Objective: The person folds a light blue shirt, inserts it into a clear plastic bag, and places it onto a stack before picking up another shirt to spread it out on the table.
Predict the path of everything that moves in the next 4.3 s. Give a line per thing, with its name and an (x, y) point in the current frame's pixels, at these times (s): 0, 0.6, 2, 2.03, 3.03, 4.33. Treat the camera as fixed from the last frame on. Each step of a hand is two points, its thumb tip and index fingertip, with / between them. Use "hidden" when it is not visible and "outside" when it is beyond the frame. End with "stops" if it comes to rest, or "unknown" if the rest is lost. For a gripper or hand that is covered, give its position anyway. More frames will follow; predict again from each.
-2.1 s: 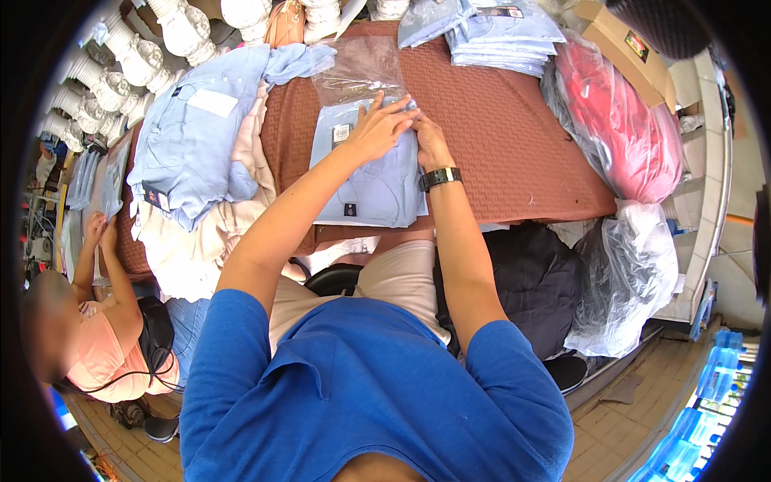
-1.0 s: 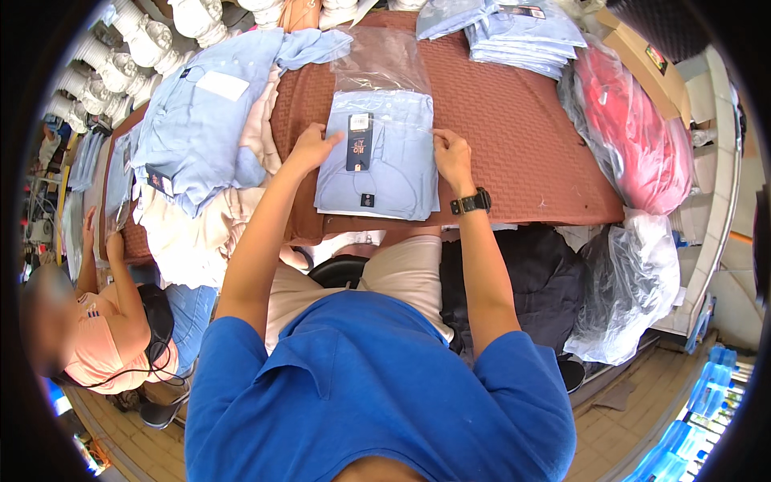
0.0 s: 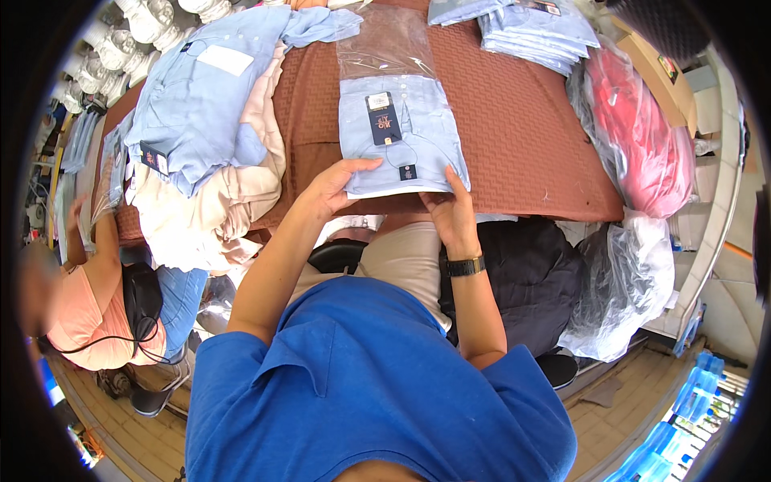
folded light blue shirt: (401, 135) (400, 140) (415, 124) (415, 122) (417, 119) (386, 120)
left hand: (381, 160)/(390, 156) (376, 163)/(382, 159) (351, 114)/(349, 112) (358, 109)/(354, 104) (377, 94)/(368, 91) (370, 146)/(370, 138)
right hand: (447, 170)/(440, 163) (454, 191)/(455, 190) (439, 153)/(434, 141) (440, 153)/(433, 141) (429, 154)/(420, 144) (421, 165)/(423, 170)

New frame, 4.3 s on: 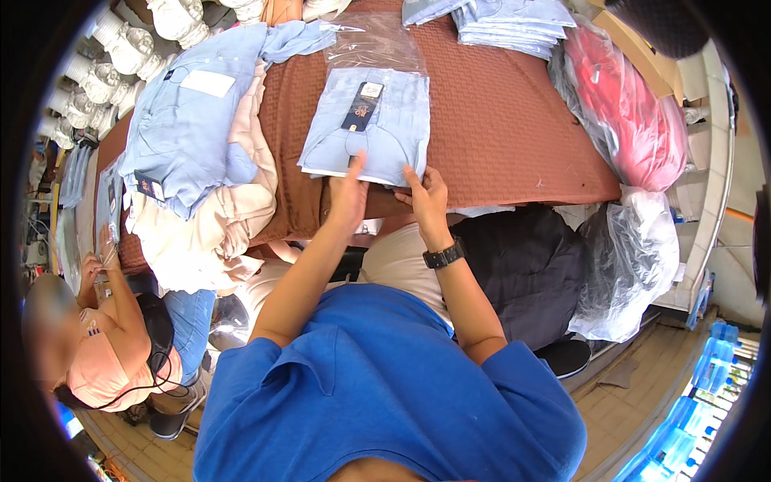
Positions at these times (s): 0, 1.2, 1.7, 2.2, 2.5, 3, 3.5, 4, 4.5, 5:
clear plastic bag: (375, 80) (381, 77) (390, 77) (389, 84) (383, 86) stops
left hand: (358, 151)/(358, 144) (364, 149)/(363, 137) (374, 141)/(368, 126) (348, 143)/(329, 133) (332, 150)/(296, 135) (363, 135)/(360, 121) (363, 138)/(356, 122) (363, 139)/(365, 118) (339, 161)/(315, 147) (350, 141)/(348, 139)
right hand: (411, 165)/(414, 170) (431, 108)/(431, 106) (426, 122)/(427, 121) (359, 119)/(358, 96) (368, 113)/(368, 89) (379, 112)/(379, 105) (377, 115)/(374, 108) (384, 99)/(377, 92) (392, 96)/(388, 89) (388, 100)/(382, 90)

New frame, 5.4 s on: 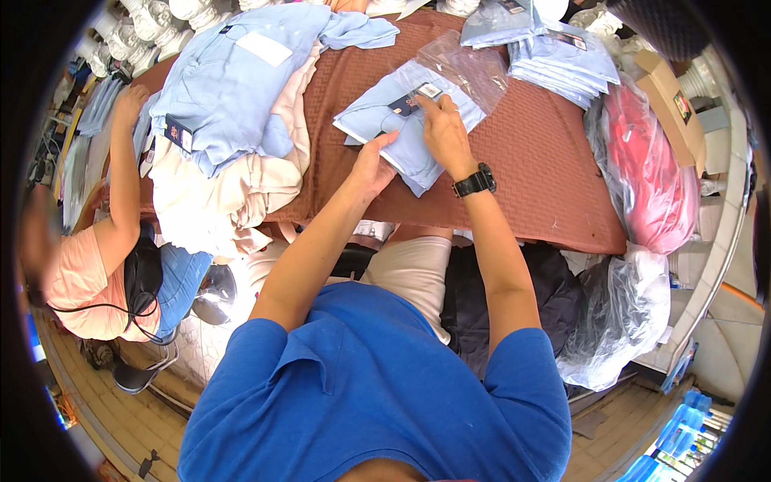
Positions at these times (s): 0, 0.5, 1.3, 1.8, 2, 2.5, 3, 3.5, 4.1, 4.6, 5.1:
folded light blue shirt: (410, 123) (416, 120) (424, 131) (422, 134) (424, 135) (413, 123) (417, 125) (428, 123) (425, 128) stops
clear plastic bag: (435, 96) (439, 97) (451, 108) (445, 107) (445, 109) (432, 100) (438, 102) (449, 105) (445, 112) stops
left hand: (395, 131)/(403, 126) (405, 135)/(405, 121) (418, 152)/(413, 134) (413, 162)/(408, 144) (411, 161)/(405, 143) (408, 147)/(404, 132) (411, 145)/(405, 129) (421, 143)/(416, 126) (410, 153)/(401, 137) (429, 174)/(424, 162) (441, 162)/(437, 156)
right hand: (430, 114)/(421, 97) (429, 123)/(416, 103) (405, 106)/(418, 88) (390, 98)/(384, 92) (387, 107)/(383, 101) (417, 145)/(425, 119) (453, 156)/(447, 150) (457, 162)/(460, 146) (463, 184)/(472, 171) (454, 187)/(462, 178) (450, 178)/(454, 166)

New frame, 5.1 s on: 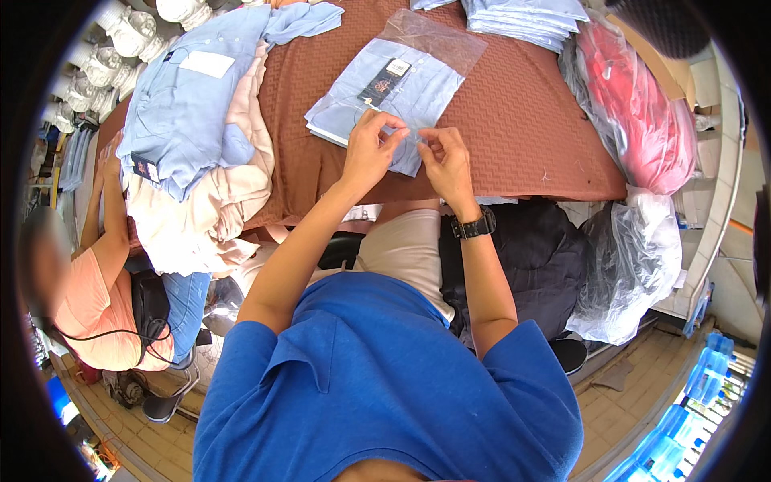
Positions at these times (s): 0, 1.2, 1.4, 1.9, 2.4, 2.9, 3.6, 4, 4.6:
folded light blue shirt: (387, 104) (387, 104) (387, 104) (387, 104) (382, 102) (383, 100) (391, 88) (398, 96) (384, 47)
clear plastic bag: (405, 81) (405, 85) (404, 84) (403, 84) (397, 84) (398, 82) (393, 83) (375, 108) (376, 62)
left hand: (408, 132)/(402, 127) (392, 142)/(391, 146) (399, 145)/(385, 143) (407, 154)/(383, 149) (354, 157)/(350, 154) (357, 125)/(353, 115) (370, 120)/(378, 104) (370, 118)/(372, 101) (378, 79)/(407, 34)
right hand: (421, 147)/(423, 134) (415, 137)/(419, 136) (415, 138)/(419, 136) (413, 139)/(420, 135) (384, 142)/(382, 125) (375, 126)/(372, 111) (359, 138)/(349, 120) (330, 169)/(321, 143) (338, 137)/(376, 106)

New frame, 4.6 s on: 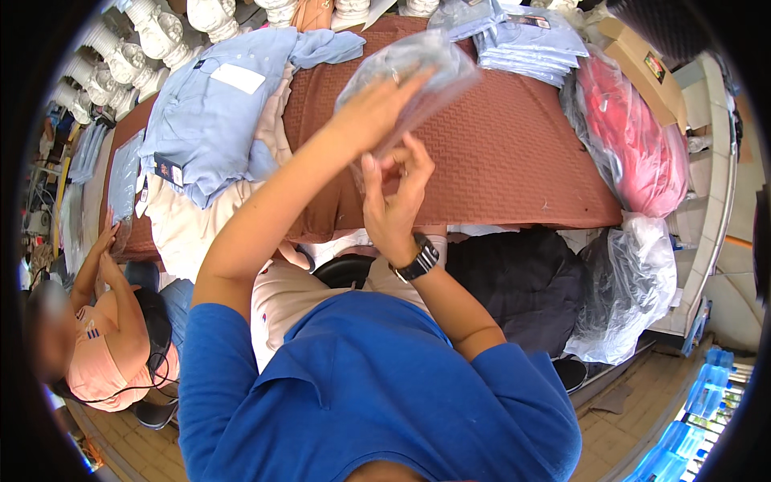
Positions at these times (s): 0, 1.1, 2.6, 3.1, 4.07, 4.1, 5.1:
folded light blue shirt: (405, 82) (385, 130) (389, 134) (392, 133) (389, 138) stops
clear plastic bag: (402, 96) (382, 151) (384, 156) stops
left hand: (400, 112)/(428, 72) (390, 186)/(402, 152) (410, 180)/(419, 167) (406, 186)/(421, 173) (397, 170)/(383, 139) (396, 170)/(379, 138) (394, 171)/(360, 136)
right hand: (368, 162)/(403, 137) (420, 186)/(434, 170) (418, 205)/(424, 205) (442, 194)/(443, 183) (398, 136)/(396, 121) (392, 140)/(388, 125) (362, 121)/(358, 106)

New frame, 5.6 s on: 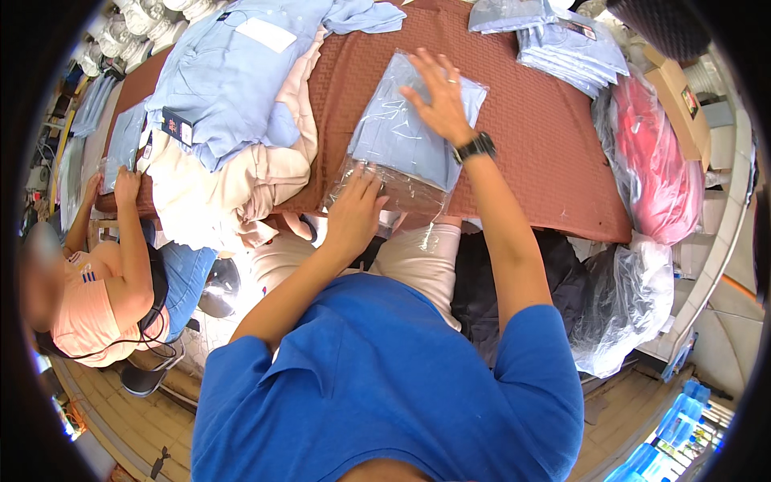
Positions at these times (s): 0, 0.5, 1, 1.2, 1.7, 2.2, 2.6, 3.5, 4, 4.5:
folded light blue shirt: (418, 119) (425, 121) (422, 120) (426, 116) (431, 108) (431, 107) (426, 109) (432, 116) (433, 116) (434, 122)
clear plastic bag: (408, 141) (415, 140) (413, 141) (416, 139) (423, 136) (426, 137) (422, 138) (428, 145) (431, 140) (435, 136)
left hand: (384, 207)/(375, 173) (359, 162)/(362, 144) (356, 159)/(365, 146) (365, 159)/(369, 150) (402, 162)/(412, 145) (424, 161)/(425, 156) (409, 120)/(422, 105) (354, 178)/(377, 162) (377, 172)/(379, 168) (377, 162)/(374, 165)
right hand: (404, 95)/(414, 64) (396, 176)/(395, 159) (438, 201)/(446, 179) (445, 191)/(450, 176) (458, 176)/(467, 161) (396, 224)/(408, 198) (461, 156)/(460, 134) (488, 201)/(479, 179) (474, 203)/(468, 186) (485, 180)/(484, 177)

